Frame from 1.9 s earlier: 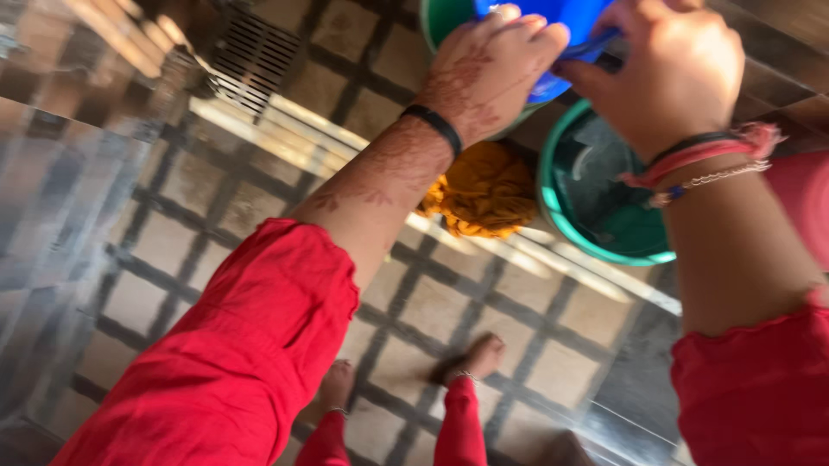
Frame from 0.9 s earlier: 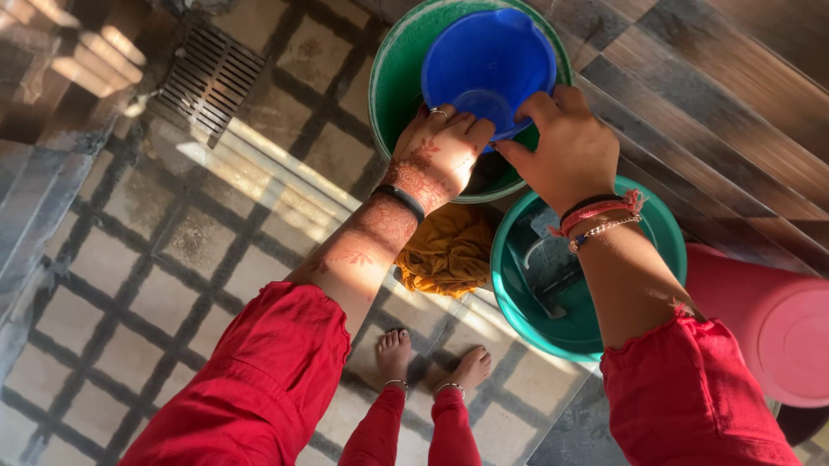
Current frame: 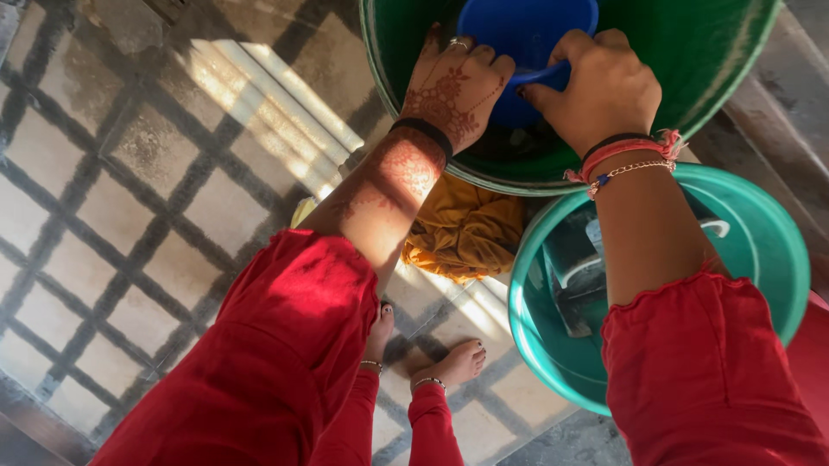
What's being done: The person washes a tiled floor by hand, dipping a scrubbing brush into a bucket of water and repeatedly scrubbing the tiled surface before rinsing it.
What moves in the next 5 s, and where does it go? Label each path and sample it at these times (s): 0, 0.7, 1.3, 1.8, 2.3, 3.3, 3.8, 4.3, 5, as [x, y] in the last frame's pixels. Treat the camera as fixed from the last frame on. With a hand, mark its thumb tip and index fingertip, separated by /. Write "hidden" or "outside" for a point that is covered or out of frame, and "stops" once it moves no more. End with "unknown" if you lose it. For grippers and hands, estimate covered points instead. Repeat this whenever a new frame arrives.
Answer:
blue plastic mug: [525, 32] [528, 19] [350, 46] [191, 70] [273, 122] [297, 35] stops
small mauve bucket: hidden hidden [516, 39] [509, 64] [505, 61] [560, 64] [544, 67] [535, 46] [490, 16]
left hand: [482, 81]/[497, 67] [486, 72]/[514, 10] [432, 31]/[442, 12] [172, 85]/[145, 83] [308, 165]/[306, 158] [533, 128]/[533, 123] [547, 137]/[543, 131] [553, 107]/[548, 109] [452, 56]/outside
right hand: [529, 94]/[562, 64] [524, 73]/[550, 45] [537, 75]/[582, 20] [526, 82]/[565, 19] [507, 102]/[514, 58] [577, 109]/[578, 90] [578, 105]/[589, 80] [564, 78]/[583, 69] [476, 40]/[497, 19]

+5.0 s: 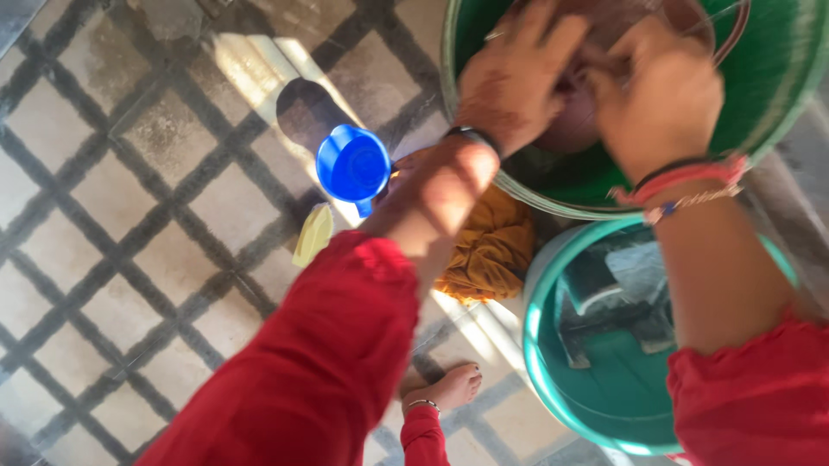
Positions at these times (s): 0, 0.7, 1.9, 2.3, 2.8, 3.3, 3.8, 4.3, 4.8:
small mauve bucket: [615, 58] [436, 82] [213, 48] [237, 79] [251, 97] stops
yellow scrubbing brush: [312, 234] [312, 234] [312, 234] [312, 234] [312, 234] [312, 234] [312, 234] [349, 156] [323, 219]
left hand: [567, 87]/[586, 17] [365, 170]/[327, 125] [180, 109]/[139, 88] [206, 139]/[175, 119] [163, 61]/[166, 51] [220, 64]/[237, 64] [164, 127]/[179, 126] [258, 203]/[253, 185] [274, 268]/[243, 201]
right hand: [596, 76]/[622, 62] [392, 181]/[401, 182] [185, 110]/[183, 104] [200, 137]/[200, 131] [208, 72]/[211, 71] [247, 52]/[241, 54] [218, 112]/[207, 142] [332, 159]/[350, 133] [311, 233]/[309, 192]

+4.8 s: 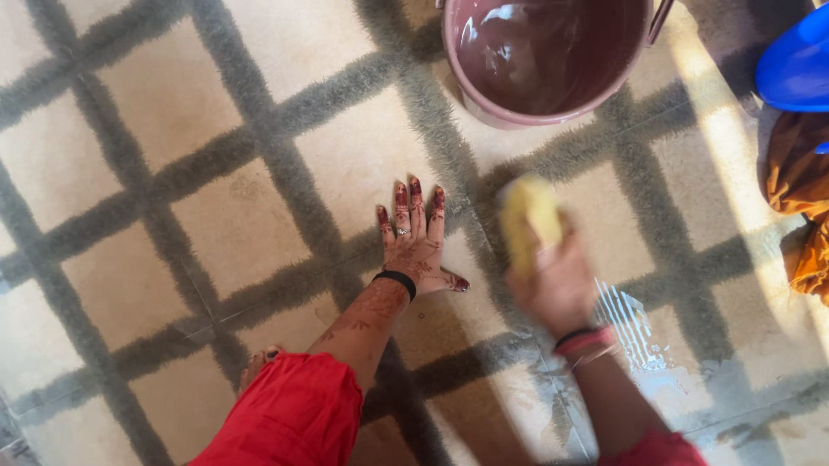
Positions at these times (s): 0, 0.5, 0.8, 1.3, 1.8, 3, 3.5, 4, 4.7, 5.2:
yellow scrubbing brush: [531, 227] [546, 212] [484, 233] [425, 270] [409, 276] [469, 169] [533, 192] [562, 185] [509, 177] [509, 177]
left hand: [467, 289]/[433, 186] [461, 288]/[424, 185] [454, 288]/[425, 189] [396, 256]/[341, 177] [369, 271]/[315, 175] [369, 269]/[325, 169] [381, 293]/[370, 177] [386, 292]/[377, 176] [411, 152]/[391, 106] outside
right hand: [523, 249]/[549, 200] [540, 235]/[541, 198] [493, 266]/[485, 246] [449, 290]/[424, 261] [428, 285]/[403, 255] [466, 219]/[455, 171] [509, 223]/[525, 193] [520, 219]/[526, 189] [613, 86]/[643, 35] outside

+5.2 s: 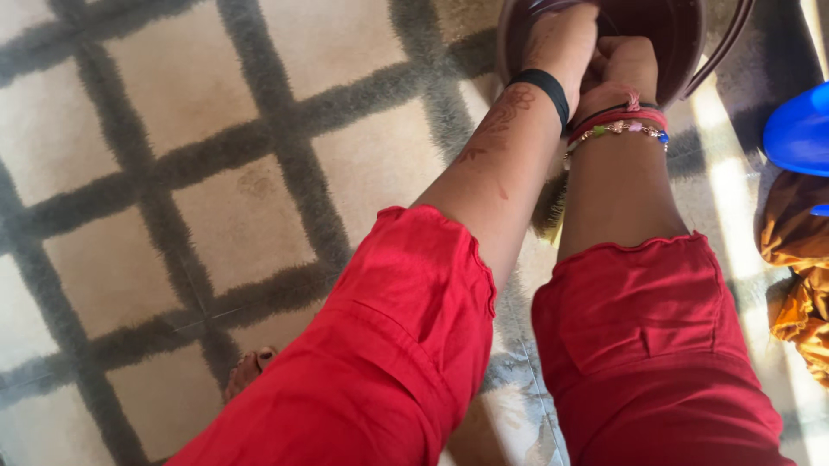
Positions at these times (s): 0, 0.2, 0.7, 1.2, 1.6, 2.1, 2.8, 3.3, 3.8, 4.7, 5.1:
yellow scrubbing brush: [553, 211] [553, 211] [553, 211] [553, 211] [640, 189] [469, 209] [363, 172] [398, 216] [397, 276] [463, 248] [433, 331]
left hand: [594, 5]/[600, 24] [565, 61]/[572, 76] [595, 26]/[611, 36] [502, 31]/[522, 48] [419, 208]/[392, 161] [404, 282]/[356, 191] [383, 301]/[348, 200] [384, 294]/[353, 190] [319, 160]/[316, 151] [388, 194]/[380, 159] [392, 199]/[371, 158]
right hand: [597, 5]/outside [598, 8]/outside outside/[603, 10] [573, 64]/[557, 81] [587, 220]/[640, 182] [480, 250]/[494, 231] [377, 211]/[350, 195] [420, 242]/[397, 220] [423, 307]/[409, 287] [458, 290]/[460, 268] [460, 357]/[448, 336]

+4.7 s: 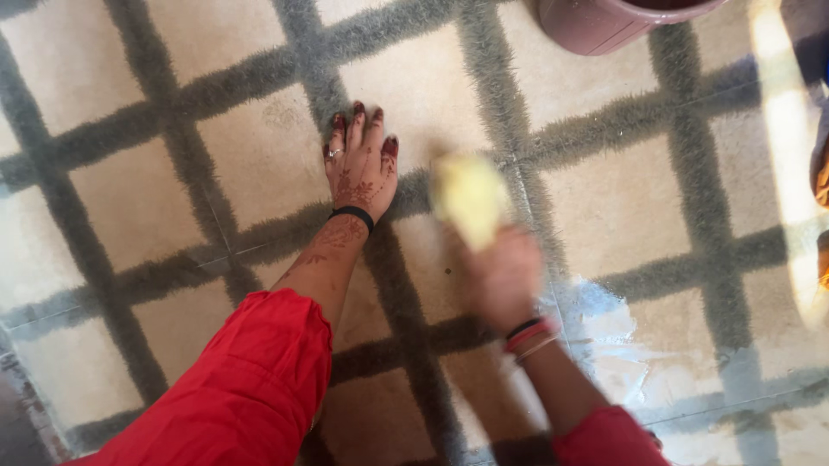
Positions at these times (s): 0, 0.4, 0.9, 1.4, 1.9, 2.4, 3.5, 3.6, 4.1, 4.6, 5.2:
yellow scrubbing brush: [469, 201] [441, 290] [474, 228] [478, 212] [539, 181] [521, 130] outside [243, 39] [241, 17] [263, 51] [342, 175]
left hand: [388, 145]/[376, 106] [394, 151]/[366, 105] [444, 256]/[413, 144] [441, 256]/[410, 146] [441, 252]/[411, 144] [390, 193]/[333, 114] [325, 240]/[257, 153] [323, 236]/[256, 149] [315, 239]/[258, 150] [311, 235]/[246, 143] [318, 238]/[248, 145]
right hand: [468, 247]/[467, 223] [471, 316]/[458, 295] [496, 254]/[504, 231] [507, 234]/[521, 204] [549, 211]/[555, 172] [501, 196]/[495, 152] [370, 25]/outside [282, 94]/[241, 70] [283, 50]/[295, 19] [280, 94]/[292, 63] [340, 236]/[327, 197]

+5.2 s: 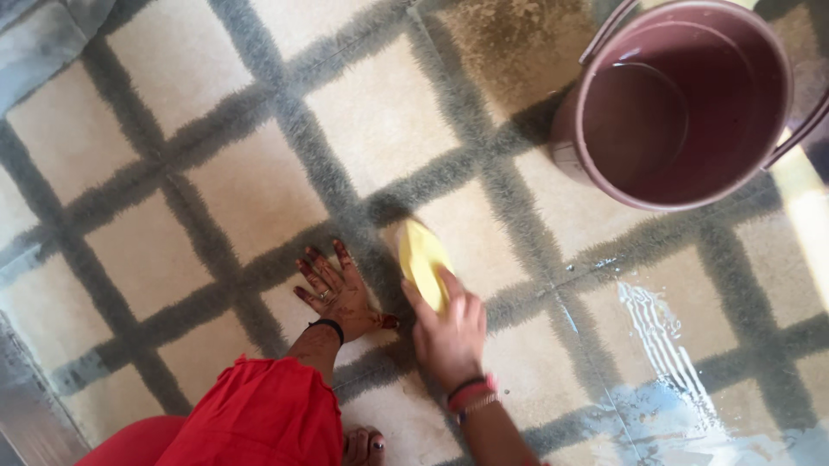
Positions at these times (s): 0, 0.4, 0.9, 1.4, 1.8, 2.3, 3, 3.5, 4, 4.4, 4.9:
yellow scrubbing brush: [425, 264] [606, 331] [755, 344] [640, 258] [750, 360] outside [766, 273] [750, 303] [620, 338] [511, 397] [464, 327]
left hand: [401, 318]/[332, 239] [402, 325]/[332, 241] [407, 327]/[339, 241] [438, 335]/[380, 260] [537, 371]/[502, 288] [548, 391]/[532, 291] [543, 373]/[523, 291] [545, 372]/[524, 293] [486, 311]/[461, 278] [429, 269]/[409, 249] [411, 268]/[391, 246]
right hand: [427, 321]/[416, 290] [553, 351]/[599, 336] [673, 349]/[731, 336] [609, 308]/[627, 284] [686, 363]/[752, 356] [790, 355]/outside [699, 301]/[743, 269] [697, 335]/[726, 300] [610, 378]/[609, 351] [517, 440]/[502, 422] [483, 366]/[467, 345]

